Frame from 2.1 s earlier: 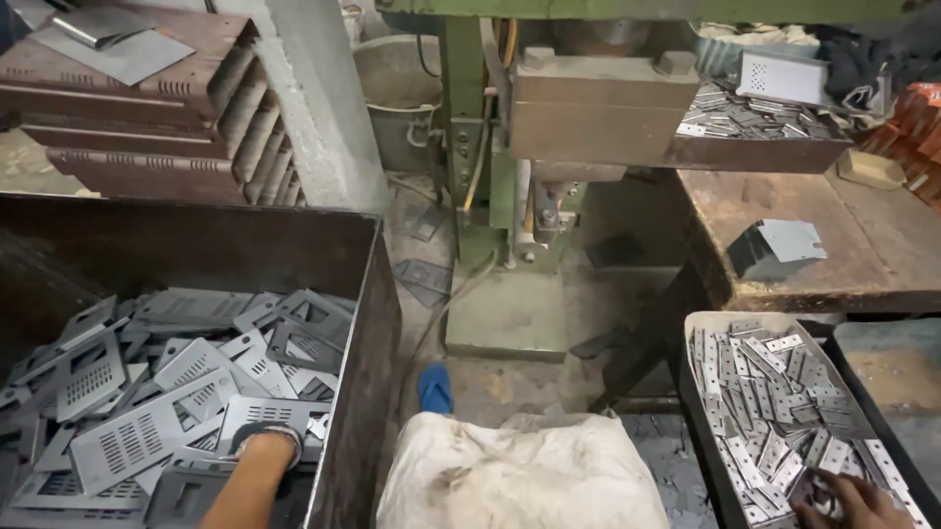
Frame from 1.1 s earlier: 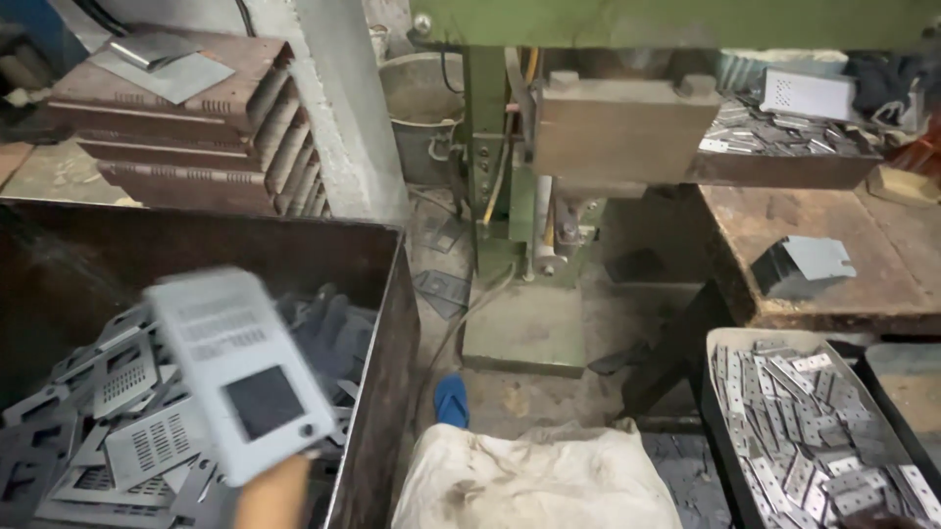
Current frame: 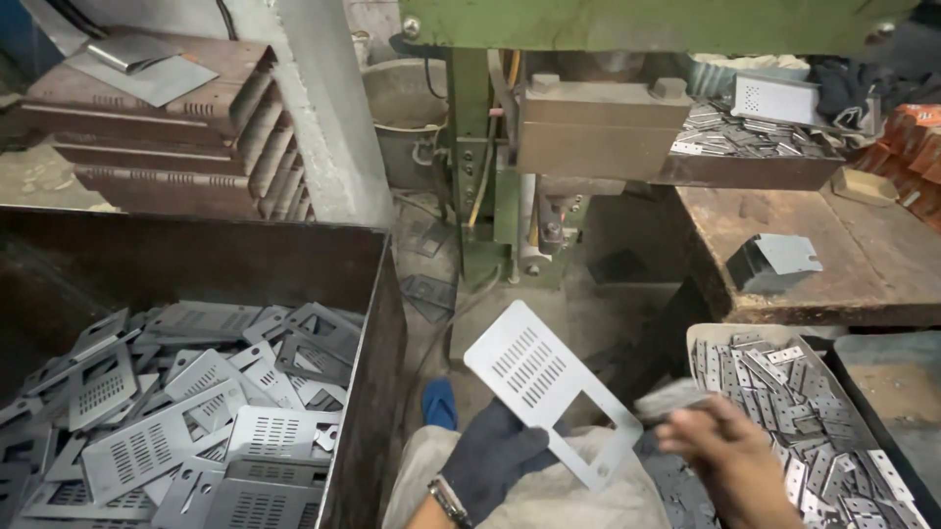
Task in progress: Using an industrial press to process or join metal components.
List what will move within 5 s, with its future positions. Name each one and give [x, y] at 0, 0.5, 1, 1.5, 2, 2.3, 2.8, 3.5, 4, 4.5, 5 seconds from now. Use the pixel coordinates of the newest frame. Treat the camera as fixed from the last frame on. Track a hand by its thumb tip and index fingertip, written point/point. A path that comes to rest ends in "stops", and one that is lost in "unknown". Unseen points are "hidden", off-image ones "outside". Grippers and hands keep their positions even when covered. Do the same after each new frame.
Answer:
grey slotted metal panel: [551, 394] [530, 349] [511, 323] [507, 287] [511, 290] [493, 304] [496, 294] [493, 293] [496, 293] [504, 293] [503, 282]
small steel hinge: [670, 398] [564, 387] [542, 359] [545, 315] [555, 322] [536, 328] [543, 320] [543, 317] [544, 318] [552, 317] [553, 308]
left hand: [539, 436]/[555, 401] [526, 397]/[534, 371] [504, 356]/[509, 325] [497, 323]/[499, 290] [494, 334]/[500, 306] [508, 334]/[504, 305] [488, 331]/[494, 306] [492, 330]/[493, 304] [503, 322]/[497, 299] [512, 321]/[502, 297] [506, 309]/[505, 289]
right hand: [683, 418]/[677, 412] [559, 403]/[564, 402] [560, 365]/[576, 345] [597, 344]/[589, 334] [606, 346]/[597, 329] [585, 352]/[577, 326] [599, 336]/[586, 314] [605, 326]/[587, 306] [605, 324]/[589, 300] [610, 323]/[595, 301] [613, 313]/[598, 292]

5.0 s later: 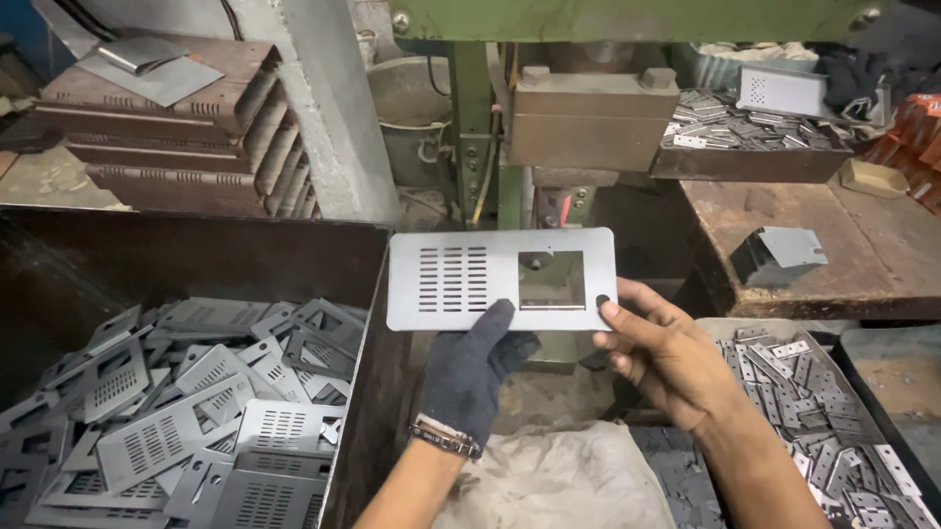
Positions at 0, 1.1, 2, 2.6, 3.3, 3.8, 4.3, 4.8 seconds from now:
grey slotted metal panel: [501, 279] [502, 194] [512, 197] [501, 194] [484, 196] [493, 509] [517, 433] [551, 322]
small steel hinge: [551, 304] [555, 208] [574, 211] [541, 208] hidden hidden hidden [521, 345]
small square metal cover plate: [793, 247] [793, 247] [793, 247] [793, 247] [793, 247] [789, 242] [762, 241] [563, 357]
left hand: [505, 306]/[504, 286] [503, 203]/[497, 203] [488, 213]/[484, 210] [459, 210]/[460, 208] [469, 223]/[471, 214] [413, 481]/[424, 466] unknown
right hand: [611, 309]/[597, 288] [611, 206]/[608, 208] [635, 212]/[630, 213] [607, 216]/[604, 217] [765, 248]/[816, 240] [769, 269]/[832, 241] [737, 263]/[775, 239] [565, 403]/[581, 338]

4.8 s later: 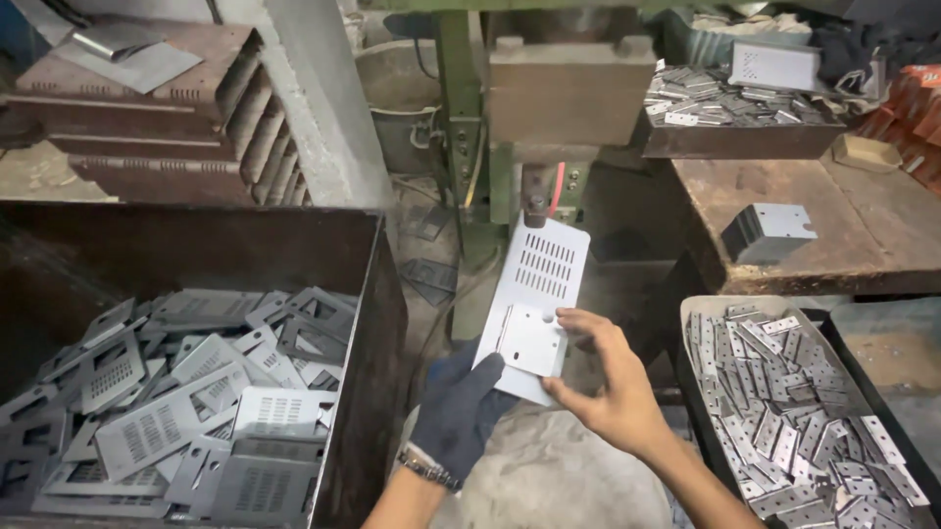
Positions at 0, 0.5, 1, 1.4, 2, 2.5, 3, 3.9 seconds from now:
grey slotted metal panel: [532, 306] [542, 317] [548, 296] [550, 295] [568, 291] [595, 263] [559, 209] [560, 205]
small steel hinge: [503, 329] [504, 334] [509, 312] [507, 311] [526, 307] [547, 275] [524, 202] [525, 200]
small square metal cover plate: [532, 339] [531, 355] [532, 336] [531, 335] [550, 330] [571, 302] [544, 225] [552, 212]
left hand: [494, 362]/[508, 339] [498, 364]/[512, 345] [500, 339]/[505, 323] [495, 339]/[506, 322] [513, 335]/[520, 318] [533, 304]/[547, 285] [514, 226]/[515, 219] [521, 234]/[521, 219]
right hand: [547, 385]/[562, 321] [574, 335]/[572, 316] [577, 316]/[582, 299] [576, 317]/[585, 298] [596, 319]/[606, 299] [624, 288]/[638, 265] [592, 203]/[588, 193] [600, 189]/[596, 175]

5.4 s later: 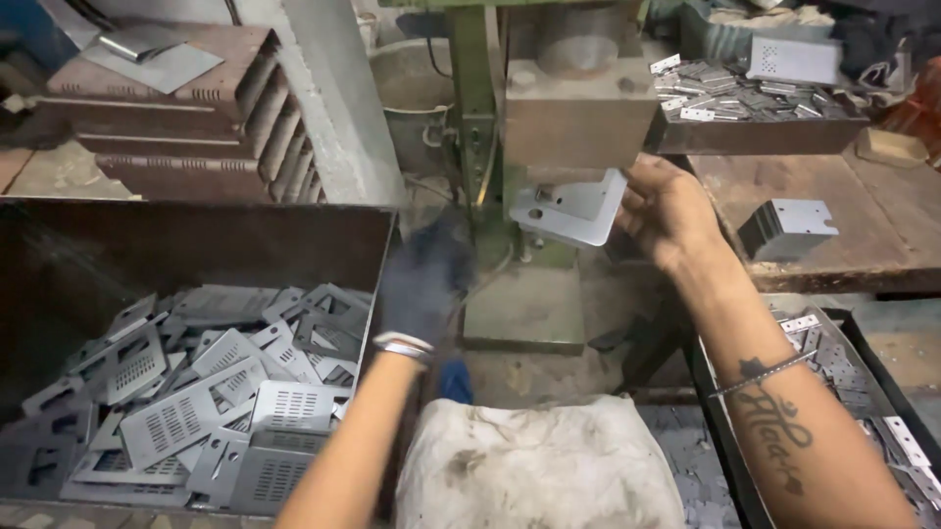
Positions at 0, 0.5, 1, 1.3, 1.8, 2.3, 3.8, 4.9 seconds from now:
grey slotted metal panel: hidden hidden hidden [306, 462] [239, 278] [242, 291] [466, 299] [567, 330]
small steel hinge: hidden hidden hidden hidden hidden [821, 449] [898, 359] [567, 308]
left hand: [453, 249]/[456, 219] [302, 394]/[278, 373] [324, 395]/[307, 376] [312, 363]/[295, 357] [250, 305]/[248, 301] [340, 290]/[318, 265] [481, 358]/[457, 270] [591, 388]/[534, 285]

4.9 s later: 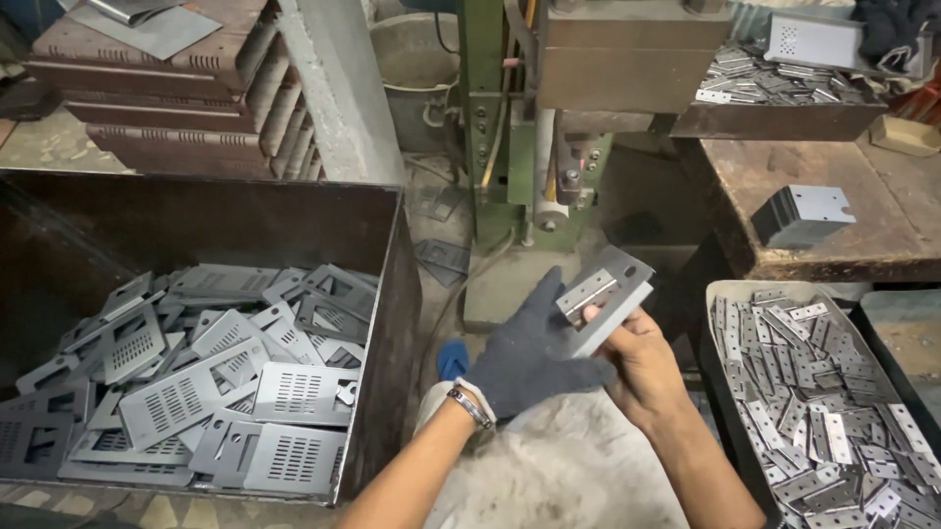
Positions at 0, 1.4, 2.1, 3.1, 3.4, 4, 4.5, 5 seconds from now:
grey slotted metal panel: [585, 316] [547, 252] [539, 237] [522, 243] [519, 245] [519, 245] [524, 240] [523, 222]
small steel hinge: [585, 294] [589, 290] [582, 281] [568, 278] [566, 276] [568, 274] [574, 268] [574, 248]
left hand: [610, 377]/[552, 269] [525, 288]/[533, 272] [516, 275]/[523, 252] [519, 283]/[515, 257] [517, 283]/[515, 262] [517, 284]/[517, 262] [523, 279]/[522, 257] [524, 256]/[517, 230]
right hand: [593, 314]/[590, 299] [620, 308]/[603, 294] [629, 302]/[619, 292] [615, 305]/[603, 295] [614, 304]/[604, 295] [618, 302]/[610, 296] [624, 294]/[616, 288] [628, 274]/[619, 270]

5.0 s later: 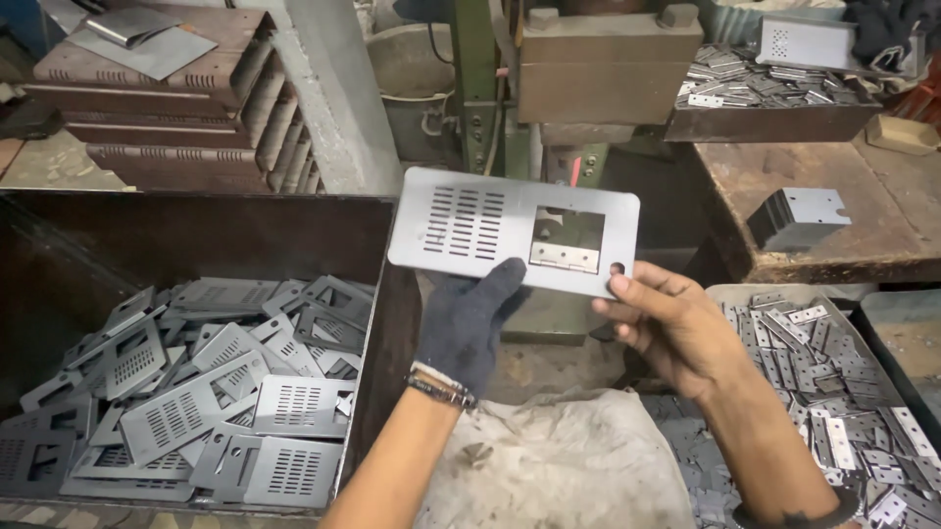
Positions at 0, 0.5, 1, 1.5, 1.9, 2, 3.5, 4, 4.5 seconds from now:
grey slotted metal panel: [513, 232] [529, 156] [522, 161] [537, 166] [538, 166] [536, 165] [510, 444] [508, 482] [586, 296]
small steel hinge: [565, 257] [572, 169] [578, 180] [589, 180] [591, 181] [588, 181] hidden hidden [566, 307]
small square metal cover plate: [816, 206] [816, 206] [816, 206] [816, 206] [816, 206] [816, 206] [810, 204] [802, 183] [596, 309]
left hand: [515, 267]/[508, 241] [528, 164]/[516, 158] [511, 157]/[517, 158] [488, 162]/[489, 170] [491, 166]/[492, 165] [491, 167]/[491, 164] [480, 409]/[495, 390] [463, 494]/[482, 470] [547, 338]/[566, 311]
right hand: [620, 281]/[611, 277] [627, 184]/[630, 187] [625, 188]/[621, 192] [647, 191]/[648, 194] [656, 199]/[655, 206] [656, 200]/[653, 206] [786, 219]/[855, 201] [787, 205]/[850, 175] [612, 340]/[644, 265]

